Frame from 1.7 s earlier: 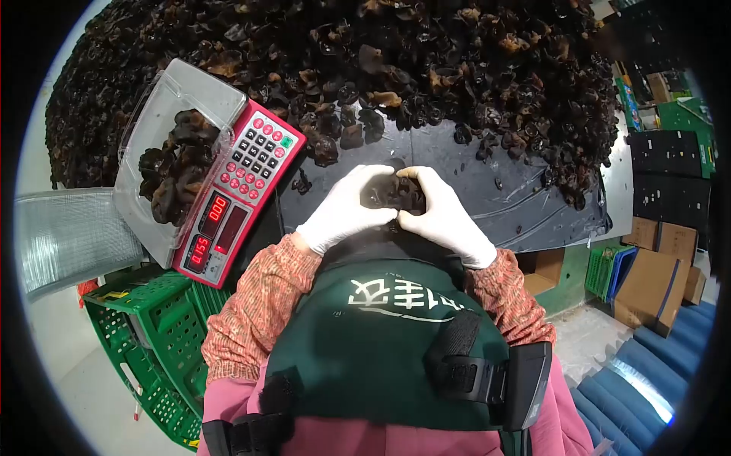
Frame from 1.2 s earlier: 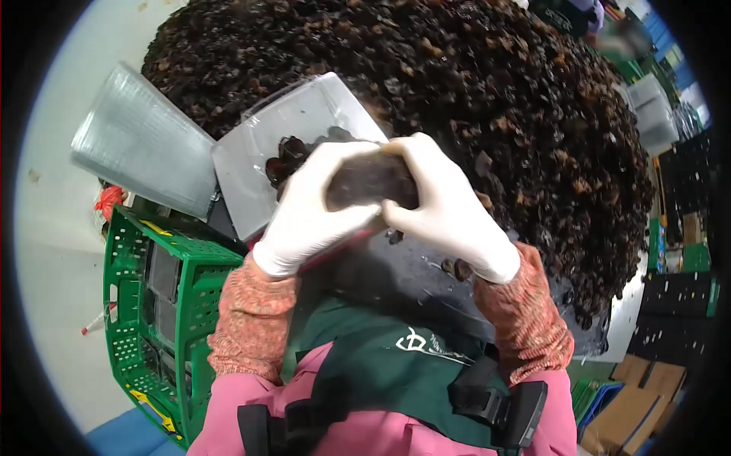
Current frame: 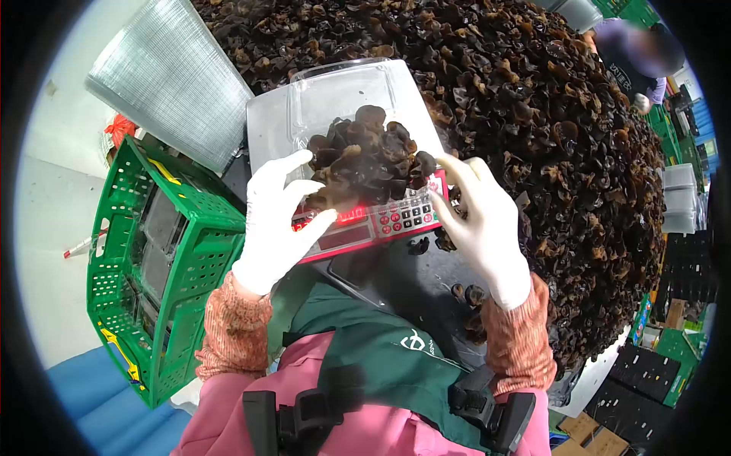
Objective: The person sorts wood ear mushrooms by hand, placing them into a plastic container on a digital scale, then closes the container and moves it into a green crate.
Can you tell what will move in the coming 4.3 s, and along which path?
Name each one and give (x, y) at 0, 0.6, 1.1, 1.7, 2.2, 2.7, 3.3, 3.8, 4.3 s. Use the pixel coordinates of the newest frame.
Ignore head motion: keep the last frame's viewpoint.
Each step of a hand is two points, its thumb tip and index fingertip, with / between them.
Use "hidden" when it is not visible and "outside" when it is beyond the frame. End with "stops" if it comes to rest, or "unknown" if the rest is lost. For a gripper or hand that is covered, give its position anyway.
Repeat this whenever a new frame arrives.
light brown mushroom piece: hidden (301, 186) (301, 155) hidden hidden hidden (283, 161) hidden hidden
dark mushroom piece: hidden hidden hidden (422, 170) (451, 127) hidden hidden hidden hidden
left hand: (314, 197)/(303, 171) (323, 196)/(315, 174) (321, 185)/(316, 162) unknown
right hand: (435, 199)/(441, 164) (446, 313)/(447, 297) (376, 176)/(380, 162) (437, 175)/(430, 167) (470, 141)/(467, 121) (416, 143)/(398, 125) (349, 113)/(342, 106) (399, 277)/(389, 258) (418, 191)/(419, 166)

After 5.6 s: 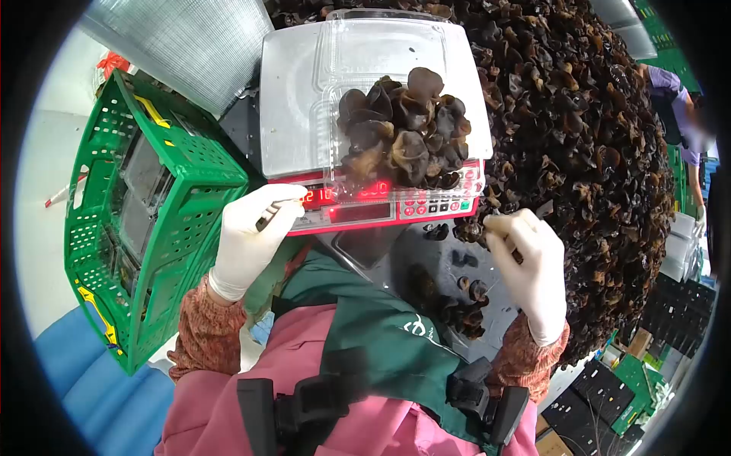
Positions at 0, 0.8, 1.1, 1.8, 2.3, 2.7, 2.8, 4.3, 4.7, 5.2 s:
clear plastic clamshell container: (397, 112) (397, 112) (397, 112) (397, 112) (397, 112) (397, 112) (397, 112) (397, 112) (402, 113) (395, 133)
dark reddish mushroom cluster: (448, 142) (473, 139) (484, 169) (478, 174) (495, 170) (497, 198) (495, 208) hidden hidden hidden
small narrow brown mushroom piece: hidden hidden (362, 170) (368, 146) (270, 117) (310, 142) (332, 146) hidden hidden hidden
left hand: (293, 209)/(303, 191) (303, 208)/(313, 195) (266, 194)/(270, 177) (337, 146)/(347, 132) (248, 153)/(242, 136) (288, 169)/(284, 155) (308, 172)/(308, 156) (256, 158)/(263, 141) (324, 191)/(350, 207) (306, 171)/(337, 193)
right hand: (493, 240)/(492, 227) (485, 148)/(475, 145) (501, 176)/(489, 171) (499, 186)/(482, 187) (519, 181)/(499, 185) (524, 203)/(504, 194) (524, 210)/(504, 202) (452, 255)/(454, 249) (533, 99)/(511, 86) (471, 178)/(486, 146)

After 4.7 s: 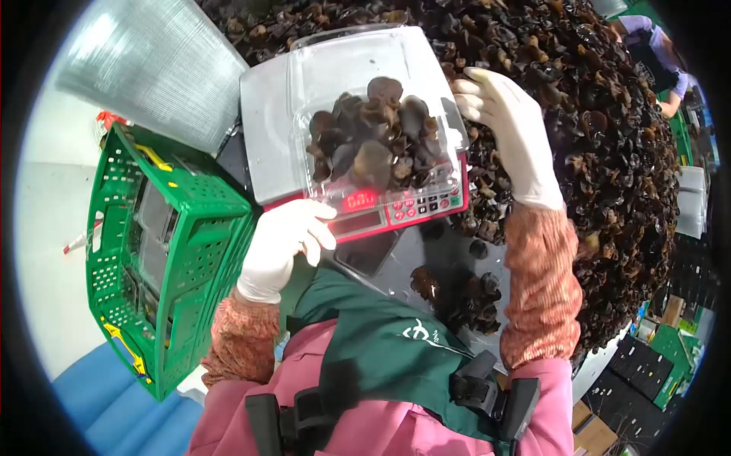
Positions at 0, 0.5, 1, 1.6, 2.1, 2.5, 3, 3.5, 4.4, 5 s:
clear plastic clamshell container: (370, 123) (364, 142) (363, 148) (92, 240) (173, 231) (148, 251) hidden hidden hidden hidden
clear plastic clamshell container: hidden hidden hidden hidden hidden hidden hidden (346, 73) (357, 114) (357, 114)
left hand: (305, 207)/(334, 219) (285, 192)/(317, 207) (305, 202)/(321, 210) (108, 259)/(105, 223) (178, 250)/(169, 256) (60, 108)/(64, 91) unknown
right hand: (491, 79)/(470, 73) (441, 171)/(453, 137) (442, 182)/(448, 180) (333, 266)/(300, 216) (409, 225)/(391, 213) (432, 251)/(415, 233) (493, 313)/(513, 295) outside outside (516, 315)/(525, 294)

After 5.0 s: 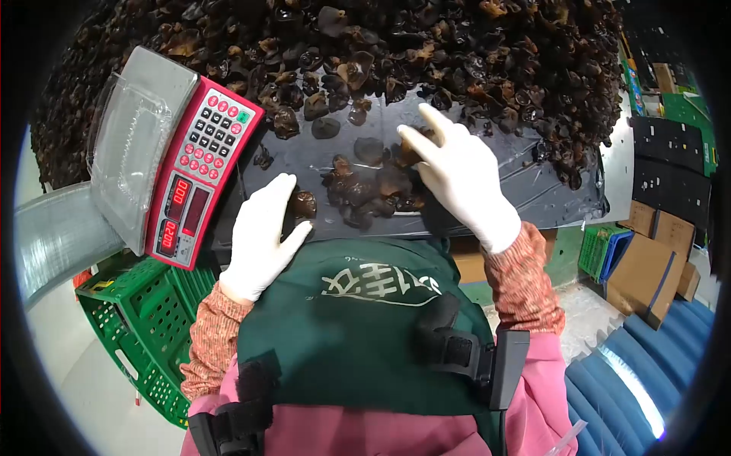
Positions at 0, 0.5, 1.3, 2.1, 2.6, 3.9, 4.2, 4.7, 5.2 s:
handful of wood ear mushrooms: (371, 190) (371, 190) (310, 149) (134, 148) stops
left hand: (309, 225)/(294, 180) (325, 213)/(308, 161) (325, 185)/(301, 121) (386, 402)/(472, 334) (266, 189)/(249, 151) (317, 182)/(287, 129) (317, 183)/(297, 134) (303, 178)/(261, 130) (312, 184)/(269, 128)
right hand: (430, 160)/(409, 130) (464, 230)/(471, 174) (288, 159)/(274, 111) (337, 96)/(336, 80) (338, 147)/(335, 134) (416, 154)/(423, 147) (533, 223)/(545, 205) (278, 101)/(277, 70) (429, 79)/(449, 46)

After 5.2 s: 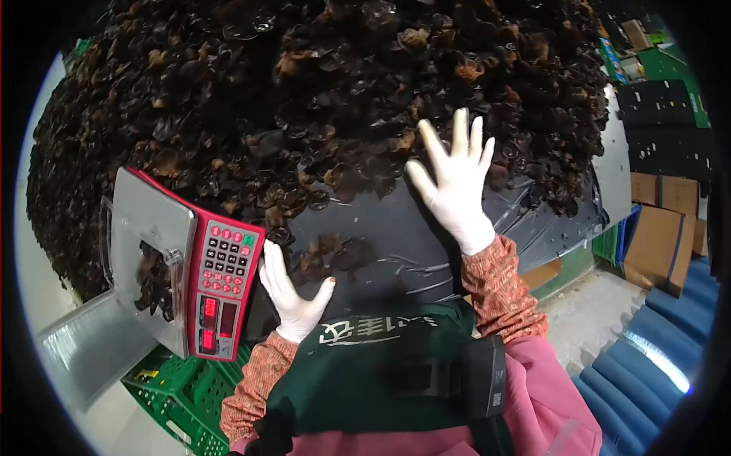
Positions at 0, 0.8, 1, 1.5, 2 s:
left hand: (326, 279)/(274, 245) (312, 277)/(273, 245) (310, 276)/(274, 245) unknown
right hand: (414, 165)/(428, 125) (489, 230)/(488, 206) (496, 225)/(498, 207) (510, 216)/(514, 206) (471, 234)/(484, 209)

